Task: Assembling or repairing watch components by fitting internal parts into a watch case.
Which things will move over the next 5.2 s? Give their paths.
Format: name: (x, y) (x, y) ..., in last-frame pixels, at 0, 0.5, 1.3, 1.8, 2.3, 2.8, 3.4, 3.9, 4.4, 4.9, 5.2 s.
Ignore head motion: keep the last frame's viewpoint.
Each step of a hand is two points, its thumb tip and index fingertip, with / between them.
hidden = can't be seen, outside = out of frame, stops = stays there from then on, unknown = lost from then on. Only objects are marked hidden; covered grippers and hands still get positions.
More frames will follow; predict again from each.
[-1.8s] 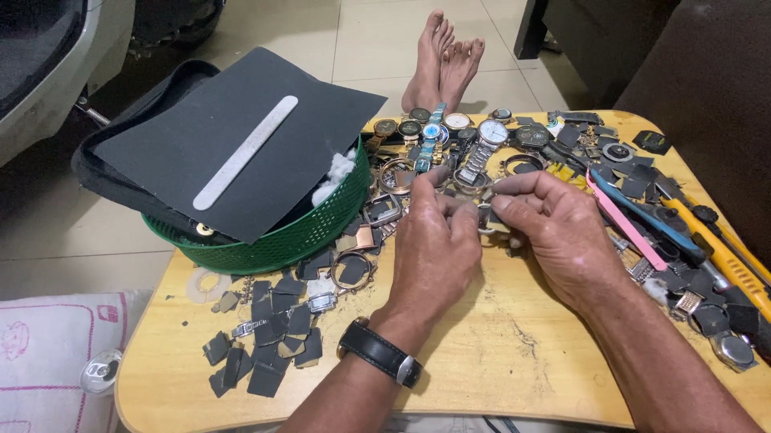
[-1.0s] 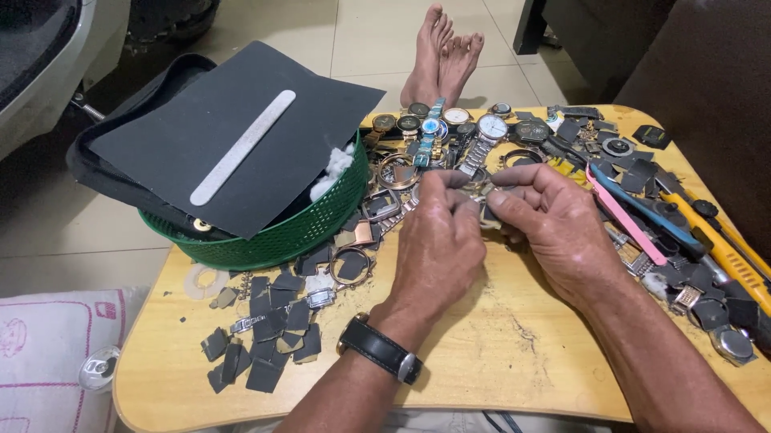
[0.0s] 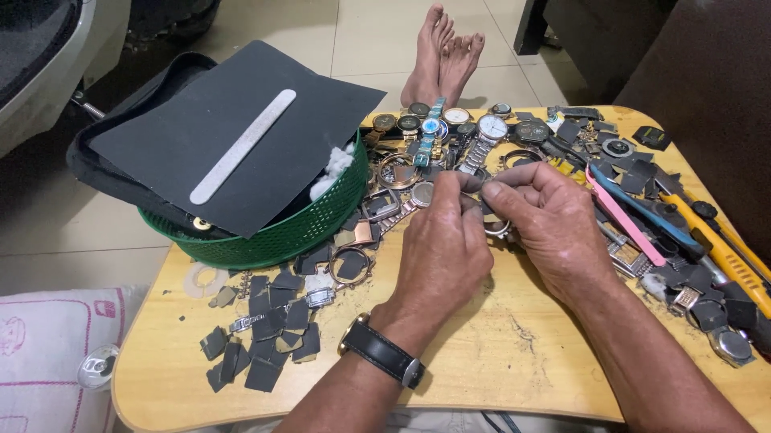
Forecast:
left hand: (465, 213)/(474, 187) (467, 212)/(476, 185) (461, 212)/(465, 187) (472, 217)/(482, 189) (469, 213)/(475, 181) (470, 212)/(488, 199) (469, 212)/(466, 183) (480, 220)/(485, 188) (463, 209)/(458, 177) (472, 215)/(484, 196) (468, 213)/(466, 183)
right hand: (488, 187)/(495, 177) (491, 197)/(498, 179) (487, 208)/(492, 190) (494, 190)/(507, 187) (491, 191)/(497, 184) (494, 191)/(503, 180) (491, 199)/(497, 183) (494, 192)/(500, 179) (482, 203)/(490, 190) (485, 196)/(492, 186) (495, 197)/(501, 181)

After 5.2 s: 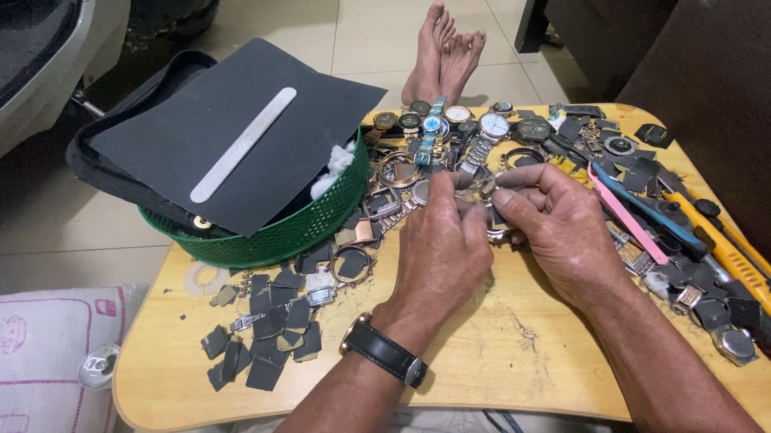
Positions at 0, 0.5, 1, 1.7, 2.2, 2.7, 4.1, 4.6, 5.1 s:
right hand: (497, 196)/(503, 181) (496, 194)/(502, 181) (489, 197)/(496, 181) (486, 195)/(494, 181) (507, 182)/(511, 168) (489, 189)/(495, 178) (499, 185)/(503, 175) (490, 191)/(493, 182) (495, 185)/(505, 178)

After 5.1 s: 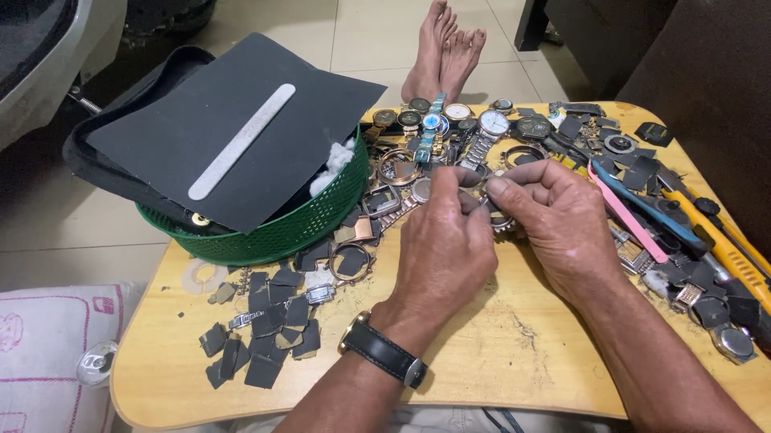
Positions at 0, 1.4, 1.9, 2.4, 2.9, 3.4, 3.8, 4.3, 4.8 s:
silver watch case ring: (495, 213) (485, 203) (494, 207) (485, 204) (481, 197) (482, 201) (480, 198) (490, 211) (478, 201)
left hand: (475, 213)/(474, 177) (461, 195)/(476, 192) (472, 203)/(488, 194) (464, 199)/(478, 191) (459, 198)/(465, 183) (460, 202)/(472, 187) (463, 195)/(469, 191) (468, 206)/(478, 197) (455, 199)/(467, 183)
right hand: (495, 185)/(505, 177) (492, 183)/(500, 176) (498, 180)/(505, 173) (491, 189)/(506, 171) (495, 186)/(512, 167) (491, 187)/(511, 168) (488, 190)/(508, 169) (493, 183)/(508, 175) (486, 199)/(502, 179)

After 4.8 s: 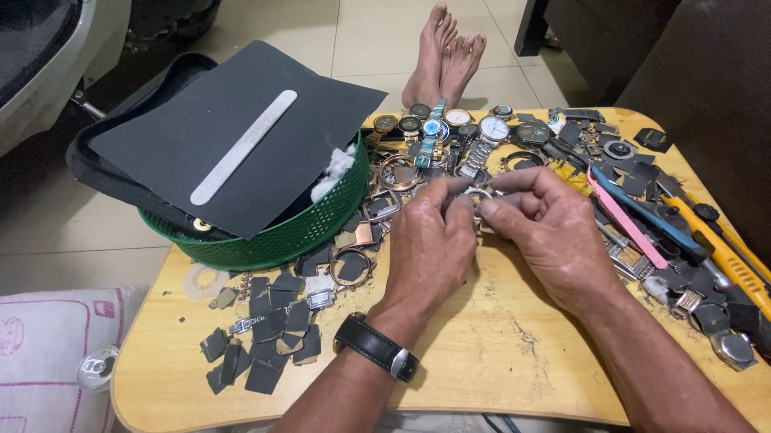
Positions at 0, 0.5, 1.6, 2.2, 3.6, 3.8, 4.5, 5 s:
small folded sandpaper piece: (482, 201) (490, 193) (477, 202) (495, 183) (480, 203) (491, 187) (480, 200) (481, 197)
left hand: (455, 203)/(466, 188) (459, 203)/(471, 189) (464, 203)/(469, 192) (471, 208)/(481, 196) (468, 201)/(470, 197) (477, 205)/(481, 209) (468, 205)/(474, 191) (471, 205)/(472, 203)
right hand: (485, 204)/(501, 184) (485, 200)/(501, 182) (487, 213)/(492, 181) (500, 198)/(506, 182) (492, 206)/(488, 192) (498, 200)/(500, 177) (490, 213)/(497, 180) (489, 212)/(497, 176)

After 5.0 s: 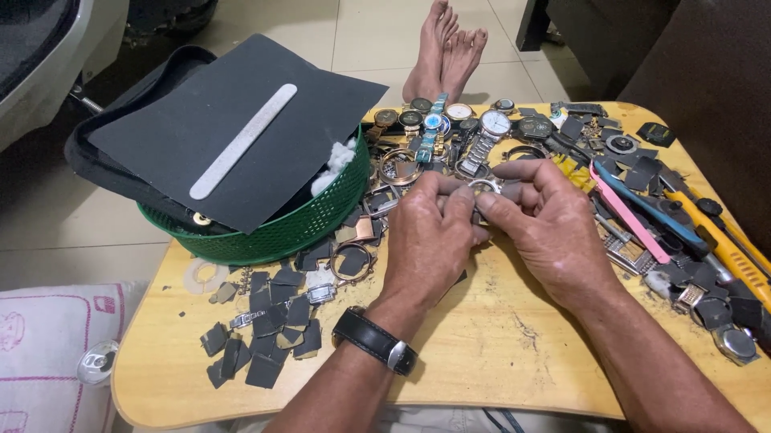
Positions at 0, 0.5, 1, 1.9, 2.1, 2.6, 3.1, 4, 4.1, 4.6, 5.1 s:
silver watch case ring: (483, 196) (485, 196) (491, 200) (487, 207) (496, 213) (491, 205) (494, 204) (488, 205) stops
small folded sandpaper piece: (481, 191) (483, 188) (496, 177) (495, 179) (494, 180) (498, 176) (502, 176) (496, 179) (488, 190) (484, 194) (488, 197)
left hand: (471, 199)/(471, 197) (470, 201)/(473, 180) (475, 205)/(479, 197) (468, 201)/(482, 201) (480, 206)/(490, 205) (471, 206)/(476, 184) (477, 207)/(481, 211) (474, 202)/(478, 195) (471, 201)/(473, 197) (469, 199)/(470, 191) (472, 200)/(484, 191)
right hand: (488, 207)/(497, 170) (493, 199)/(497, 170) (503, 188)/(510, 173) (498, 197)/(506, 172) (501, 188)/(508, 181) (505, 190)/(509, 172) (509, 189)/(516, 176) (501, 195)/(506, 177) (496, 204)/(502, 179) (498, 204)/(504, 171) (500, 202)/(508, 169)

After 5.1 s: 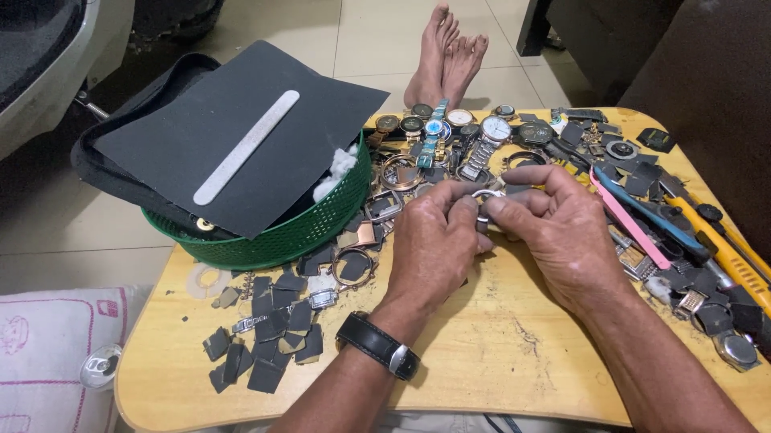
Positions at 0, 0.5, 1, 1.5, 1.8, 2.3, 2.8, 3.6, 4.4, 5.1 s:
silver watch case ring: (487, 206) (493, 215) (490, 214) (489, 214) (485, 211) (484, 210) (489, 215) (496, 217) (488, 212) (495, 219)
small folded sandpaper piece: (488, 201) (494, 184) (496, 184) (498, 198) (504, 190) (494, 200) (488, 191) (496, 187) (490, 189) (498, 183)
left hand: (472, 205)/(484, 196) (478, 211)/(492, 204) (475, 209)/(488, 204) (471, 209)/(484, 205) (468, 208)/(481, 200) (468, 205)/(480, 198) (477, 209)/(477, 189) (480, 211)/(479, 188) (472, 204)/(473, 184) (481, 211)/(479, 187)
right hand: (501, 206)/(508, 173) (503, 195)/(504, 183) (502, 200)/(508, 187) (507, 195)/(505, 199) (524, 184)/(517, 183) (505, 204)/(492, 194) (501, 204)/(499, 190) (506, 200)/(506, 180) (504, 203)/(501, 176) (503, 197)/(515, 175)

